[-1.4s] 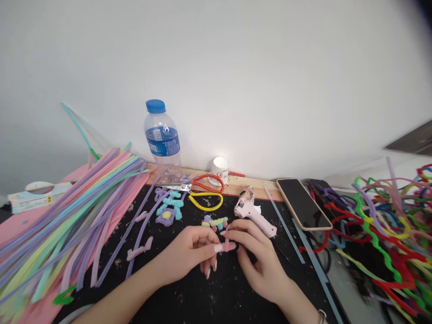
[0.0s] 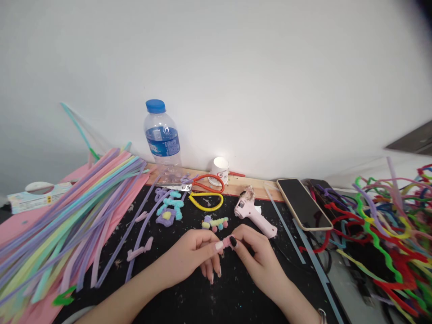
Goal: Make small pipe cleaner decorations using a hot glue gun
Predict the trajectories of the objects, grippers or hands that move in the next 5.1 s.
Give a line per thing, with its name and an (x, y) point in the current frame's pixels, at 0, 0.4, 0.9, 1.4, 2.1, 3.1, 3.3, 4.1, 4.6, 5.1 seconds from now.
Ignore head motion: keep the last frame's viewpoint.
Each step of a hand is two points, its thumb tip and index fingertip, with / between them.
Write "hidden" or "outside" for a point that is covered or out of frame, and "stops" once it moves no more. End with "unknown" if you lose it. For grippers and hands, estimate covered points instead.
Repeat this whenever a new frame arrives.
small pink pipe cleaner piece: (227, 243) (226, 243) (225, 237) (228, 242) (225, 239) (216, 226) (212, 222) stops
pale pink hot glue gun: (251, 212) (251, 212) (251, 212) (251, 212) (251, 212) (257, 207) (250, 225) (245, 231) (245, 231) (248, 225)
left hand: (225, 241)/(222, 257) (225, 240)/(219, 256) (223, 238)/(218, 250) (228, 244)/(221, 252) (221, 238)/(218, 249) (215, 226)/(211, 237) (212, 222)/(206, 234) (211, 222)/(205, 234) (211, 225)/(206, 235) (213, 227)/(208, 235)
right hand: (234, 239)/(232, 251) (234, 239)/(232, 251) (232, 247)/(227, 250) (231, 244)/(230, 254) (230, 248)/(232, 259) (253, 220)/(250, 214) (246, 236)/(244, 237) (243, 241)/(246, 246) (244, 241)/(246, 247) (245, 235)/(248, 243)

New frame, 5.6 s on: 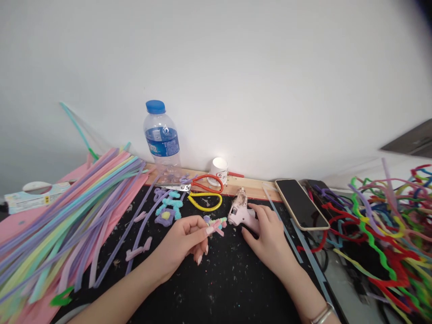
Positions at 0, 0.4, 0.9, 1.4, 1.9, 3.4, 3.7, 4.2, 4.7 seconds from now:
small pink pipe cleaner piece: (217, 228) (222, 237) (224, 244) (226, 250) (226, 257) (231, 264) (231, 259) (228, 250) (228, 251)
left hand: (215, 227)/(210, 238) (219, 235)/(210, 248) (225, 240)/(216, 252) (223, 254)/(215, 262) (225, 260)/(215, 271) (225, 263)/(219, 278) (225, 261)/(219, 273) (228, 250)/(216, 262) (227, 250)/(216, 261)
right hand: (248, 226)/(249, 206) (232, 248)/(229, 245) (231, 251)/(231, 251) (228, 251)/(232, 249) (233, 250)/(233, 257) (231, 249)/(235, 261) (232, 244)/(231, 248) (242, 250)/(225, 247) (233, 259)/(225, 249)

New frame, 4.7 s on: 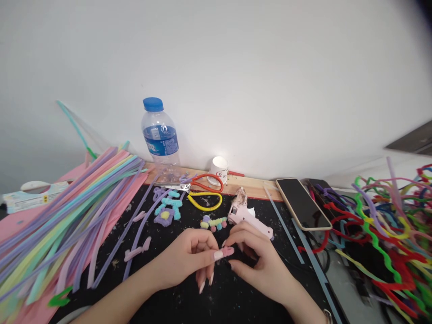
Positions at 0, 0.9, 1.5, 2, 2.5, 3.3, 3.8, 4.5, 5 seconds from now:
small pink pipe cleaner piece: (227, 252) (226, 250) (226, 246) (219, 232) (216, 228) (207, 218) (208, 219) (211, 223) (211, 223)
pale pink hot glue gun: (245, 216) (245, 216) (245, 216) (245, 216) (244, 215) (245, 230) stops
left hand: (227, 251)/(215, 262) (227, 252)/(219, 266) (223, 246)/(215, 269) (219, 233)/(215, 248) (215, 228)/(211, 246) (209, 219)/(206, 239) (208, 220)/(206, 239) (208, 224)/(208, 238) (208, 224)/(207, 239)
right hand: (233, 260)/(225, 250) (232, 243)/(234, 254) (234, 238)/(237, 255) (258, 219)/(264, 236) (252, 226)/(252, 206) (241, 241)/(236, 236) stops

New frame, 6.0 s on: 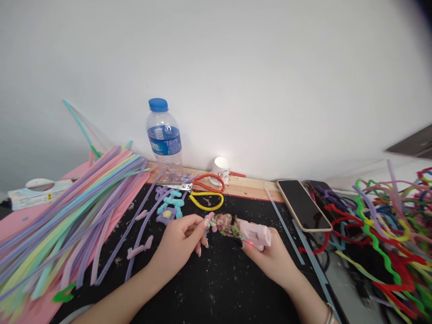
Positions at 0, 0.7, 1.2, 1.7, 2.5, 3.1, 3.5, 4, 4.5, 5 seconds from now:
small pink pipe cleaner piece: (211, 220) (213, 222) (216, 225) (224, 239) (229, 250) (227, 242) (227, 244) stops
pale pink hot glue gun: (244, 229) (244, 228) (251, 211) (248, 213) stops
left hand: (209, 222)/(208, 237) (212, 225)/(211, 239) (215, 224)/(213, 241) (222, 236)/(220, 253) (230, 250)/(219, 268) (226, 243)/(219, 261) (226, 247)/(218, 264) (227, 247)/(219, 265) (225, 250)/(217, 270) (226, 250)/(217, 272)
right hand: (242, 241)/(241, 243) (243, 238)/(241, 242) (254, 221)/(253, 207) (234, 247)/(238, 230) (233, 254)/(235, 249) (230, 251)/(226, 244) (232, 249)/(227, 248) (232, 247)/(227, 249) (232, 249)/(229, 252) (232, 250)/(230, 254)

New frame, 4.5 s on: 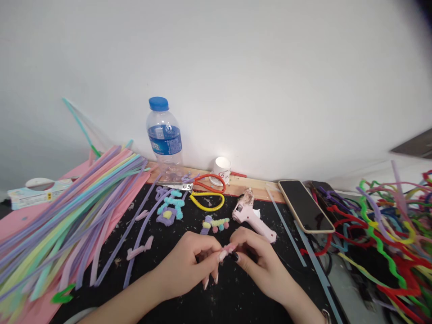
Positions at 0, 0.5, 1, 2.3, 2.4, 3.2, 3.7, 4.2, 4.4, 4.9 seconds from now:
left hand: (226, 252)/(218, 272) (227, 252)/(218, 274) (226, 254)/(217, 277) (224, 252)/(215, 272) (223, 253)/(214, 273) (221, 253)/(215, 267) (220, 253)/(213, 268) (221, 250)/(218, 263) stops

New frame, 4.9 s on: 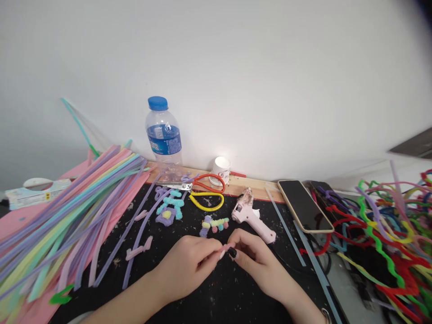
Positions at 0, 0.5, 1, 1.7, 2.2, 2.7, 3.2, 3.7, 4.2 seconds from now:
left hand: (221, 250)/(218, 264) (219, 254)/(220, 262) (220, 249)/(213, 266) (222, 249)/(214, 268) (222, 244)/(215, 258) (225, 245)/(221, 250) stops

